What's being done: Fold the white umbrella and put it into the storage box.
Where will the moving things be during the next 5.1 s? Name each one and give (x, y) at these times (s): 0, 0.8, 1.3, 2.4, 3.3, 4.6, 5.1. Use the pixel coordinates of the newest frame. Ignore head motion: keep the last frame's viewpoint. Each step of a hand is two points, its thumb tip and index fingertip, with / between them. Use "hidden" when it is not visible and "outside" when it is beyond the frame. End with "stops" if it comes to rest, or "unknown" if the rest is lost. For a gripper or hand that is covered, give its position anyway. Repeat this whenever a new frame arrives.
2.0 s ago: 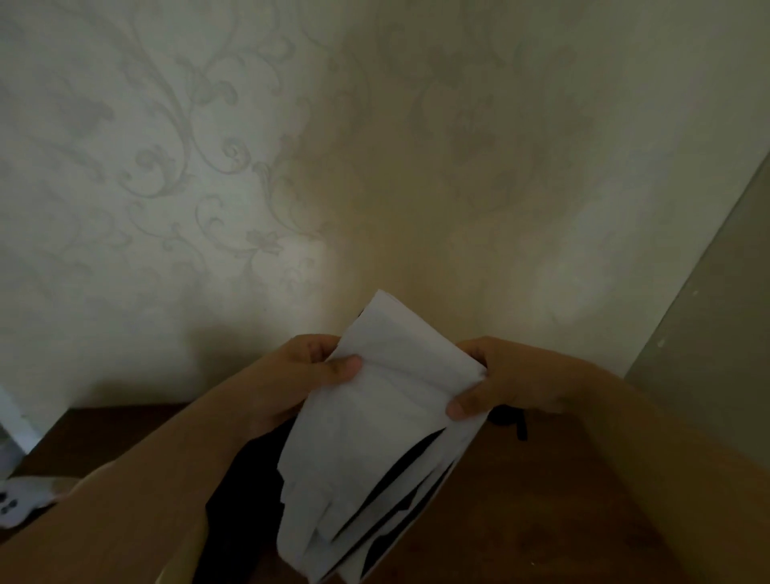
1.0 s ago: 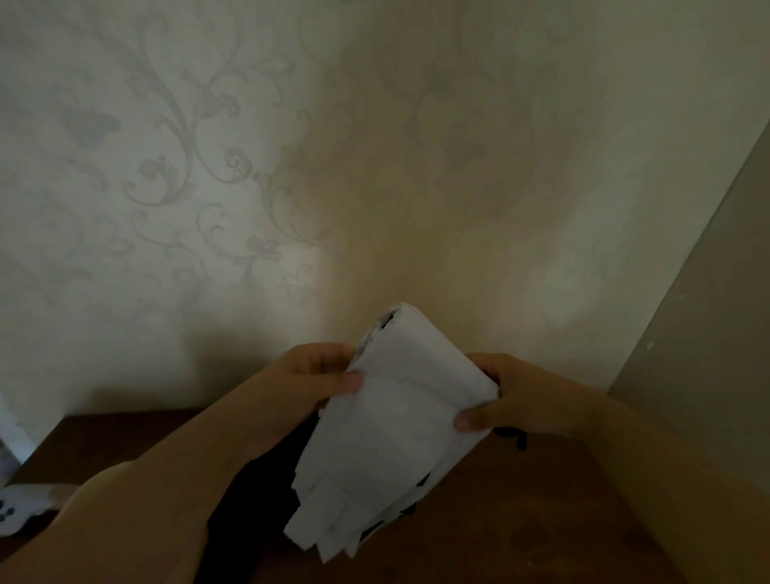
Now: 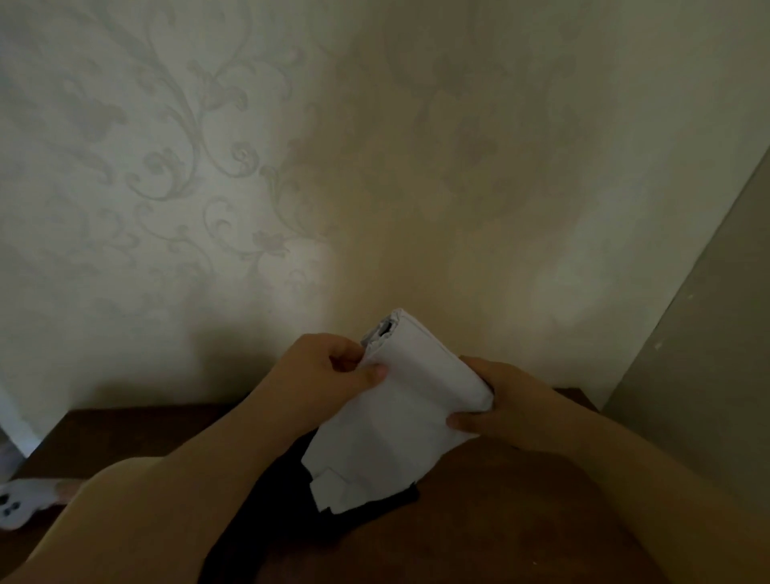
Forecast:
white folding umbrella: (403, 407) (400, 409) (409, 434) (426, 425) (456, 382) (435, 375) (436, 367)
left hand: (387, 362)/(378, 355) (388, 352)/(375, 341) (396, 388)/(406, 380) (429, 430)/(432, 391) (436, 349)/(453, 348) (410, 370)/(410, 396) (410, 364)/(389, 403)
right hand: (440, 415)/(427, 366) (445, 436)/(423, 383) (460, 438)/(432, 393) (438, 392)/(426, 365) (450, 351)/(448, 345) (468, 350)/(468, 346) (467, 348)/(470, 345)

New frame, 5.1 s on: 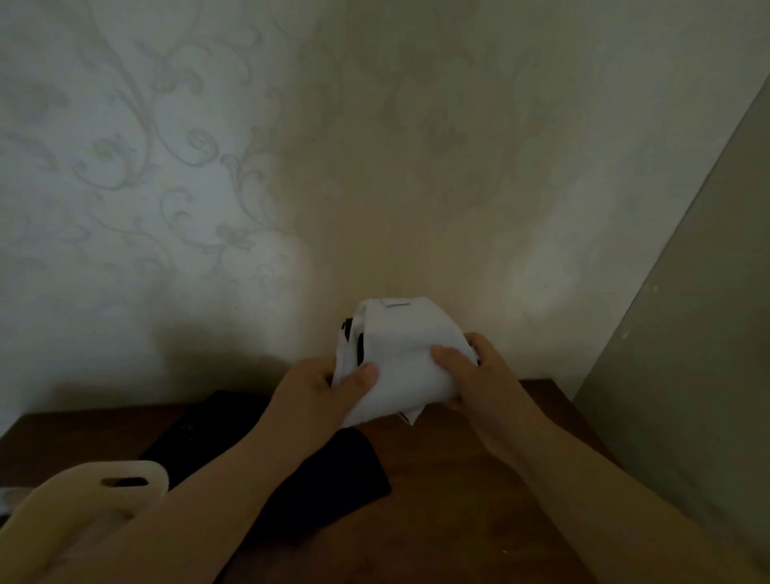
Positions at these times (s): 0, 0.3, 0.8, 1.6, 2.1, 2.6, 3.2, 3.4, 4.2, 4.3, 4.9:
white folding umbrella: (399, 361) (409, 353) (409, 354) (419, 361) (416, 347) (403, 372) (408, 379) (406, 384) (399, 384) (403, 390) (407, 383)
left hand: (372, 359)/(352, 399) (378, 358)/(376, 380) (397, 363)/(362, 403) (411, 361)/(392, 413) (402, 356)/(369, 384) (400, 377)/(406, 362) (410, 382)/(401, 404) (402, 385)/(403, 399) (404, 373)/(374, 412) (403, 383)/(355, 423) (408, 396)/(359, 397)
right hand: (431, 342)/(434, 338) (441, 331)/(434, 332) (438, 342)/(427, 345) (437, 326)/(472, 357) (440, 322)/(445, 342) (433, 356)/(427, 345) (428, 322)/(450, 367) (435, 305)/(419, 357) (400, 370)/(410, 363) (403, 364)/(406, 370) (415, 341)/(409, 354)

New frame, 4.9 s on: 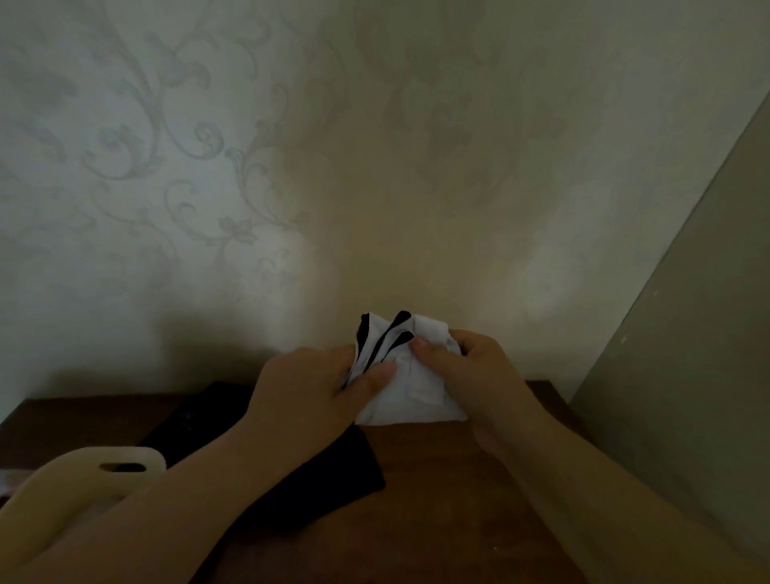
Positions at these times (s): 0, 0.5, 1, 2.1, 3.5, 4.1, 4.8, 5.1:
white folding umbrella: (401, 376) (391, 378) (395, 378) (375, 431) (390, 402) (387, 402) (382, 398) (376, 387)
left hand: (400, 387)/(353, 389) (359, 335)/(358, 388) (392, 379)/(378, 402) (379, 399)/(363, 439) (396, 415)/(401, 372) (394, 460)/(407, 360) (359, 456)/(369, 376) (340, 423)/(360, 354)
right hand: (410, 336)/(404, 348) (415, 338)/(423, 354) (414, 332)/(432, 363) (397, 369)/(394, 398) (409, 358)/(401, 369) (406, 347)/(404, 355) (402, 363)/(403, 370) (395, 351)/(386, 352)

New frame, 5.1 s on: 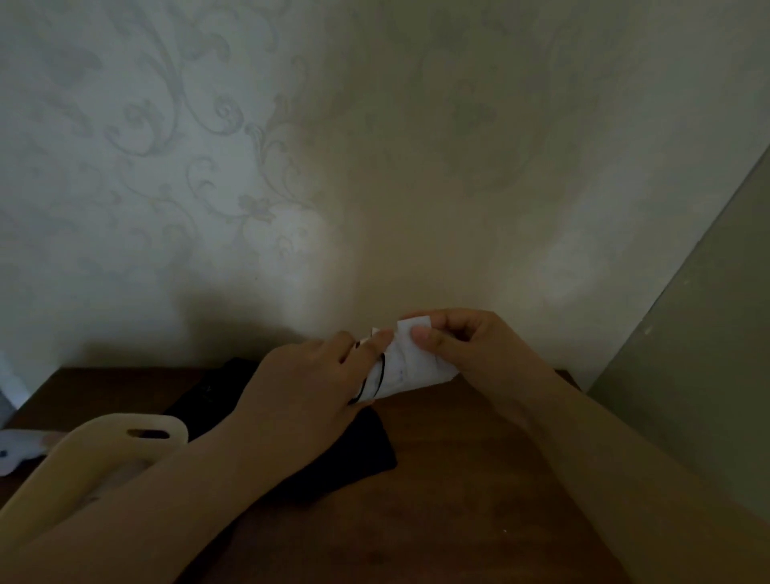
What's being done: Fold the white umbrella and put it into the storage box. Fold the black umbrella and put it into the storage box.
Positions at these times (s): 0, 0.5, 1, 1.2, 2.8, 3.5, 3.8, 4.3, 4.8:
white folding umbrella: (391, 365) (371, 352) (303, 373) (245, 397) (125, 537) (125, 537) (125, 537) hidden hidden
black folding umbrella: (307, 472) (307, 472) (307, 472) (307, 472) (307, 472) (264, 432) (301, 415) (399, 334) (480, 304)
left hand: (355, 399)/(376, 331) (326, 384)/(357, 325) (288, 423)/(281, 331) (231, 410)/(217, 399) (159, 437)/(162, 443) (266, 473)/(227, 446) (317, 445)/(293, 431) (411, 396)/(400, 354) (457, 371)/(422, 348)
right hand: (412, 330)/(403, 330) (383, 314)/(381, 325) (328, 340)/(334, 332) (272, 360)/(282, 345) (265, 487)/(261, 470) (371, 469)/(365, 460) (378, 455)/(376, 447) (387, 360)/(417, 340) (474, 314)/(482, 297)

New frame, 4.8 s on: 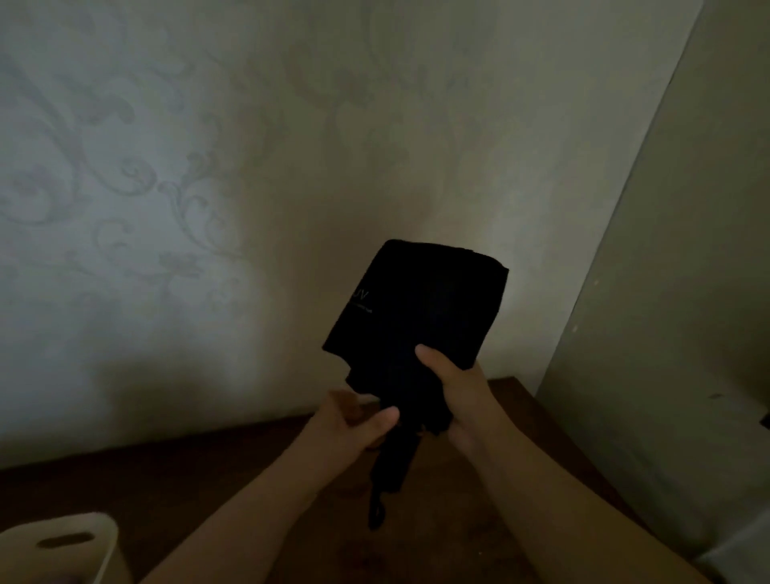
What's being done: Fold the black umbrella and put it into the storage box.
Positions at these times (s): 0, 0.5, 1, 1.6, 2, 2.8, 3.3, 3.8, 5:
black folding umbrella: (415, 337) (386, 335) (394, 330) (348, 348) (368, 312) (421, 267) (405, 253) (368, 251) (355, 226)
left hand: (401, 407)/(368, 386) (387, 373)/(404, 408) (387, 382)/(406, 399) (373, 383)/(401, 401) (365, 357)/(396, 389) (391, 323)/(425, 362) (396, 315)/(418, 349) (350, 317)/(365, 377) (383, 320)/(392, 338)
right hand: (411, 347)/(418, 328) (417, 326)/(450, 313) (398, 345)/(401, 328) (385, 352)/(418, 311) (392, 339)/(372, 347) (415, 316)/(408, 320) (456, 297)/(423, 302) (536, 265)/(515, 263) (383, 336)/(382, 315)

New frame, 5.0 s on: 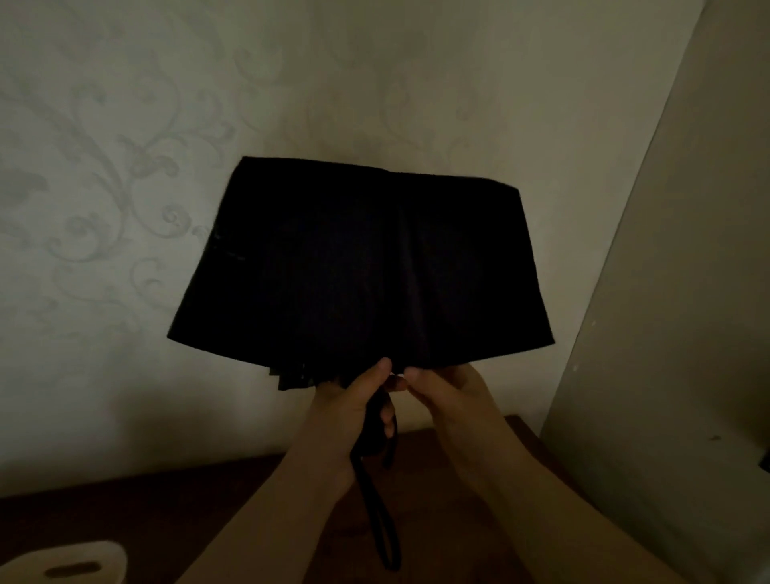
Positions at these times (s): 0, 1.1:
black folding umbrella: (373, 277) (353, 289)
left hand: (393, 356)/(401, 373) (363, 361)/(372, 399)
right hand: (394, 371)/(392, 352) (523, 291)/(471, 301)

